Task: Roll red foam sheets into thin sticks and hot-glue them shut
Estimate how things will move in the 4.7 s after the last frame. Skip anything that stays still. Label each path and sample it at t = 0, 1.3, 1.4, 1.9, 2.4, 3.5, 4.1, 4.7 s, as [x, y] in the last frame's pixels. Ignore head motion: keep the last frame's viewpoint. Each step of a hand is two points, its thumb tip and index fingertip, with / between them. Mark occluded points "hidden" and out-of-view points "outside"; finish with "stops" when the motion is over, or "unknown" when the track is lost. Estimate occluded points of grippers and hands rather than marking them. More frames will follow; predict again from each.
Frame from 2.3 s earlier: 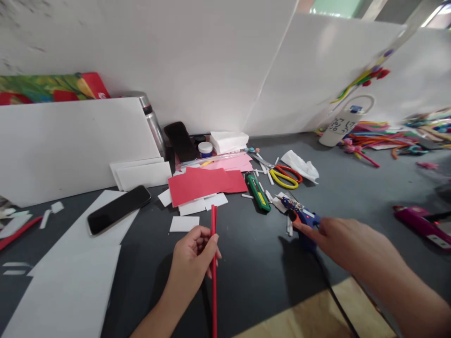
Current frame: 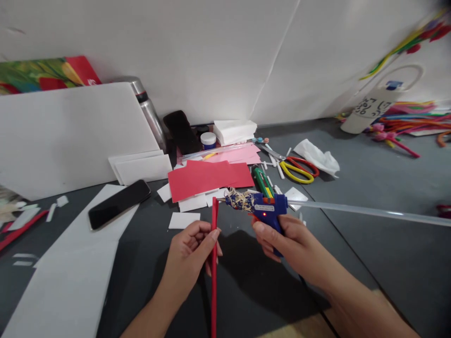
rolled red foam stick: [214, 268] [214, 266] [214, 266] [213, 266] [213, 264] [219, 281] [221, 278] [216, 282]
blue hot glue gun: [268, 208] [265, 216] [265, 216] [264, 219] [306, 200] [319, 218] stops
left hand: [219, 231]/[219, 236] [216, 228]/[216, 233] [217, 228]/[216, 234] [216, 228]/[214, 234] [214, 227]/[215, 231] [222, 251]/[227, 263] [232, 245]/[235, 255] [229, 243]/[232, 268]
right hand: [254, 222]/[265, 245] [254, 233]/[271, 253] [253, 233]/[270, 253] [253, 237]/[259, 249] [294, 207]/[281, 227] [227, 233]/[213, 225] [229, 229]/[224, 230] [229, 223]/[223, 224]

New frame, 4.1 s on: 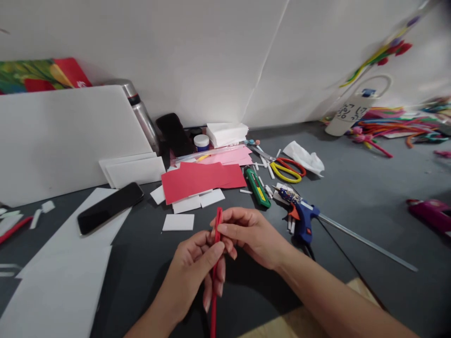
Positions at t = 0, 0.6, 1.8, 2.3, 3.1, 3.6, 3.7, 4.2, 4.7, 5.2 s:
rolled red foam stick: [215, 274] [209, 278] [207, 286] [210, 251] [210, 272] [215, 271] [215, 268] [216, 270] [216, 271] [222, 251]
left hand: [225, 243]/[229, 252] [222, 241]/[225, 264] [218, 249]/[225, 263] [215, 245]/[222, 258] [218, 244]/[221, 237] [222, 239]/[227, 242] [219, 236]/[228, 240] [227, 245]/[228, 242] [224, 242]/[230, 240] [229, 251]/[227, 246]
right hand: [221, 226]/[218, 229] [221, 221]/[216, 223] [221, 222]/[218, 230] [222, 221]/[218, 228] [220, 220]/[218, 225] [224, 218]/[227, 221] [228, 211]/[232, 217] [227, 213]/[228, 217] [228, 213]/[227, 217] [238, 200]/[239, 203]

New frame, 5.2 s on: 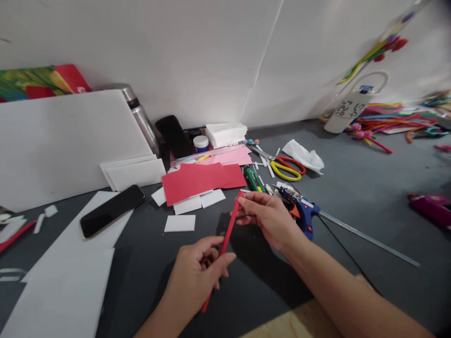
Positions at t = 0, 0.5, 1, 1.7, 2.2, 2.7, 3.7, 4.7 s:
rolled red foam stick: [223, 251] [222, 246] [223, 246] [223, 245] [216, 269] [215, 272] [215, 256] [215, 270]
left hand: [230, 250]/[228, 246] [223, 250]/[228, 243] [223, 250]/[228, 244] [226, 249]/[231, 244] [226, 241]/[233, 244] [225, 243]/[227, 251] [220, 247]/[221, 261] [228, 246]/[231, 249]
right hand: [238, 199]/[239, 203] [239, 198]/[239, 201] [239, 198]/[240, 202] [239, 198]/[239, 202] [227, 212]/[225, 218] [225, 219]/[222, 218] [221, 231]/[221, 218] [226, 213]/[223, 219]

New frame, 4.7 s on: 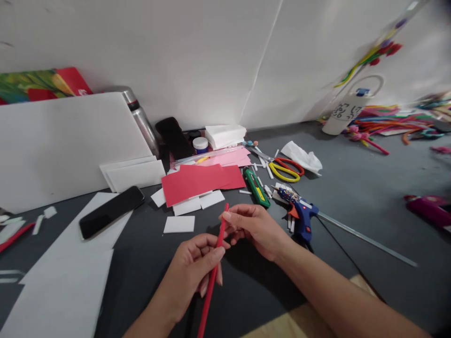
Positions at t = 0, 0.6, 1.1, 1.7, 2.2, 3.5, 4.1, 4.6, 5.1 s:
rolled red foam stick: [214, 270] [223, 240] [222, 240] [220, 247] [213, 267] [210, 270] [200, 265] [205, 270] [203, 265]
left hand: [227, 246]/[230, 249] [223, 241]/[229, 245] [223, 242]/[231, 245] [225, 251]/[225, 251] [224, 244]/[225, 256] [222, 246]/[227, 256] [212, 234]/[219, 246] [218, 240]/[225, 253] [207, 229]/[210, 239]
right hand: [225, 214]/[222, 219] [238, 198]/[239, 200] [239, 198]/[238, 200] [231, 209]/[228, 209] [224, 221]/[221, 219] [261, 182]/[271, 200] [240, 198]/[247, 210] [237, 200]/[243, 213] [252, 200]/[243, 198]

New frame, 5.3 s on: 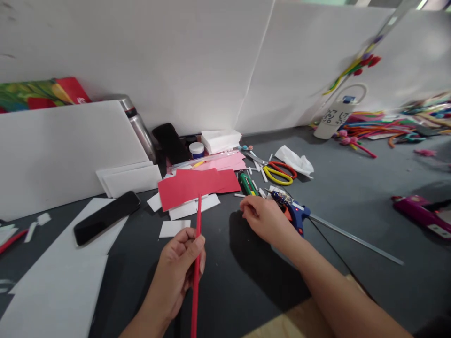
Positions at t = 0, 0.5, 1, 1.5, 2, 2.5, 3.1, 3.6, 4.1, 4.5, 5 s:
rolled red foam stick: [197, 267] [217, 239] [242, 189] [255, 187] [254, 182] [233, 190] [237, 190] stops
red foam sheet: [189, 189] [189, 189] [194, 184] [194, 184] [194, 185] [177, 191] [212, 234] [221, 213] [220, 220] [219, 223] [219, 226]
left hand: [203, 234]/[199, 244] [218, 209]/[213, 213] [188, 198]/[179, 177] [187, 197]/[178, 173] [190, 198]/[184, 179] [164, 188]/[168, 188] [175, 253]/[180, 254] [186, 240]/[183, 245] [208, 253]/[210, 256] [200, 245]/[199, 254] [195, 225]/[185, 232]
right hand: [247, 209]/[239, 210] [218, 227]/[216, 209] [242, 205]/[244, 185] [235, 209]/[231, 205] [252, 204]/[253, 198] [243, 200]/[245, 186] [239, 201]/[242, 199] [246, 193]/[249, 193] [247, 198]/[244, 196] stops

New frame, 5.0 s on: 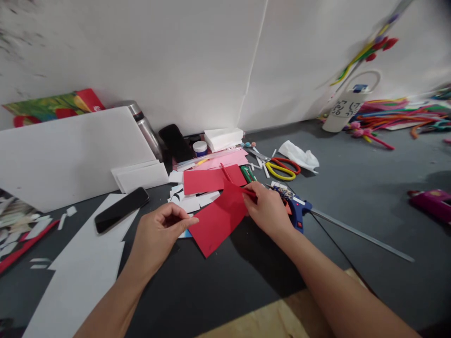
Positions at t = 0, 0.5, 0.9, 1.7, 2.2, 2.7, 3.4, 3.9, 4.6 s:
red foam sheet: [219, 219] [221, 213] [227, 237] [223, 238] [217, 234] [211, 227] [202, 227] stops
small blue and white card: [185, 234] [186, 233] [187, 233] [173, 221] [172, 186] stops
left hand: [196, 216]/[187, 223] [217, 258]/[235, 238] [183, 239]/[184, 216] [172, 224]/[172, 215] [217, 258]/[202, 215] [203, 250]/[205, 236] [207, 258]/[197, 254] [196, 244]/[196, 254] [197, 246]/[195, 254]
right hand: [247, 195]/[243, 192] [247, 196]/[243, 193] [249, 199]/[245, 196] [244, 203]/[240, 199] [239, 206]/[246, 213] [233, 209]/[238, 207] [219, 242]/[219, 240] [221, 241]/[220, 242] [217, 242]/[218, 246]

